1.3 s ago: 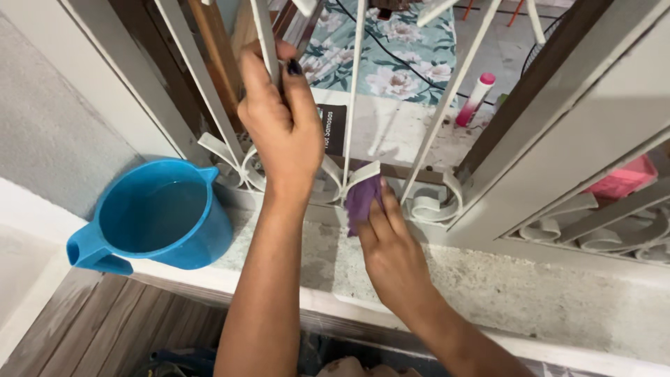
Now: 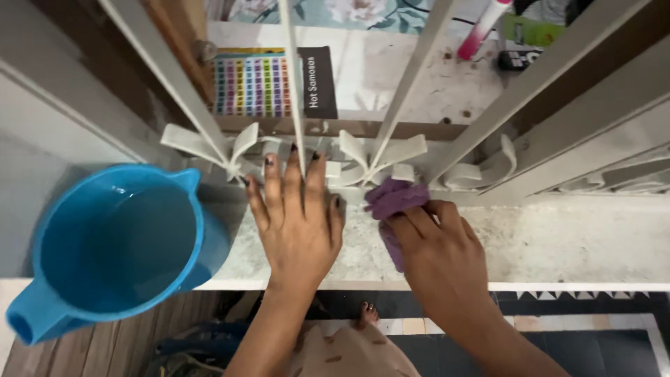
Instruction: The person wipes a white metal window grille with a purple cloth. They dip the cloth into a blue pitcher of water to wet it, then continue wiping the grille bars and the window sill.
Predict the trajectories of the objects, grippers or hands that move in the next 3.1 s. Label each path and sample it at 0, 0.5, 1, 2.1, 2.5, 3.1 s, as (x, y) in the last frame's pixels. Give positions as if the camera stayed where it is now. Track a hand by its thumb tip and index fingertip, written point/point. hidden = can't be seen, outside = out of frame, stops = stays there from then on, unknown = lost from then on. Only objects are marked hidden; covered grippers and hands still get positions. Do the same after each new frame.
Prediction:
purple cloth: (395, 203) (398, 191) (396, 174) (392, 191) (391, 192) (352, 195)
left hand: (331, 196)/(317, 155) (321, 192)/(322, 156) (325, 189)/(319, 155) (319, 195)/(314, 157) (319, 195)/(322, 157) (316, 201)/(310, 163)
right hand: (393, 239)/(387, 220) (392, 228)/(386, 204) (384, 214)/(381, 188) (387, 232)/(384, 211) (382, 234)/(380, 212) (358, 246)/(345, 211)

